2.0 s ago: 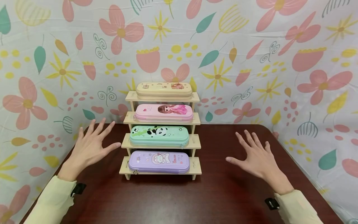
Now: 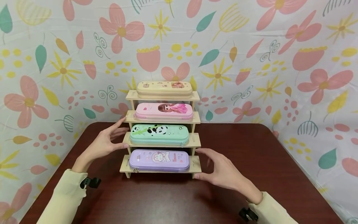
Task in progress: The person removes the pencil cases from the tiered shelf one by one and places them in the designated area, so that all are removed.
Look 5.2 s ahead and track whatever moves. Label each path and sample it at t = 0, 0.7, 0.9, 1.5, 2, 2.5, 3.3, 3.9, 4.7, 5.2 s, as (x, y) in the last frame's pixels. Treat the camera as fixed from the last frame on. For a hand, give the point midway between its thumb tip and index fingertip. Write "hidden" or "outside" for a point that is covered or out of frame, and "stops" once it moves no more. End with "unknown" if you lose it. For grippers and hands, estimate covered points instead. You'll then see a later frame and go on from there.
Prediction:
right hand: (200, 163) (194, 164) (192, 163) (188, 161) (186, 161) (186, 161) (188, 162) stops

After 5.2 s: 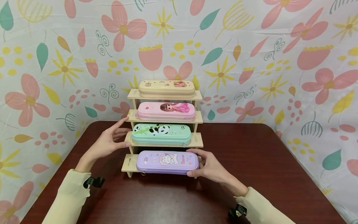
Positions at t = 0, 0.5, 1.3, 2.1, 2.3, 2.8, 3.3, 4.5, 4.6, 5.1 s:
purple pencil case: (167, 162) (170, 164) (180, 169) (208, 154) (215, 148) (232, 137) (243, 131) (237, 137) stops
right hand: (192, 163) (195, 165) (206, 167) (236, 152) (244, 147) (259, 137) (268, 132) (259, 135) (259, 135) (258, 138)

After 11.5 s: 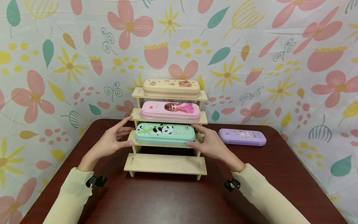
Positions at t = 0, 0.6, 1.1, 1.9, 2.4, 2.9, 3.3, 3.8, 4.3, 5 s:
green panda pencil case: (165, 133) (165, 133) (166, 134) (168, 135) (170, 135) (170, 136) (174, 138) (186, 145) (205, 150) (233, 156)
right hand: (194, 134) (193, 134) (194, 135) (194, 136) (195, 136) (195, 138) (198, 139) (212, 145) (232, 150) (260, 156)

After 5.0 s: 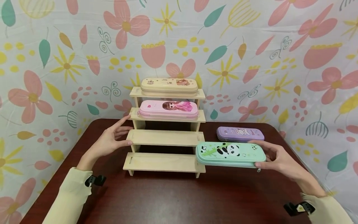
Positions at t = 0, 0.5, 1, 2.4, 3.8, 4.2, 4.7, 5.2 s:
green panda pencil case: (230, 154) (245, 155) (246, 153) (246, 148) stops
right hand: (258, 153) (270, 155) (269, 152) (268, 148) stops

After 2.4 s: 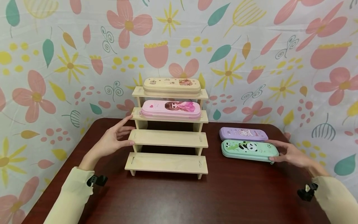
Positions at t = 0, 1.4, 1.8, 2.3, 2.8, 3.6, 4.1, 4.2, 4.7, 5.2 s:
right hand: (272, 149) (273, 147) (273, 147) (273, 147) (273, 147) (270, 144) (248, 144) (245, 142) (222, 126) (207, 115)

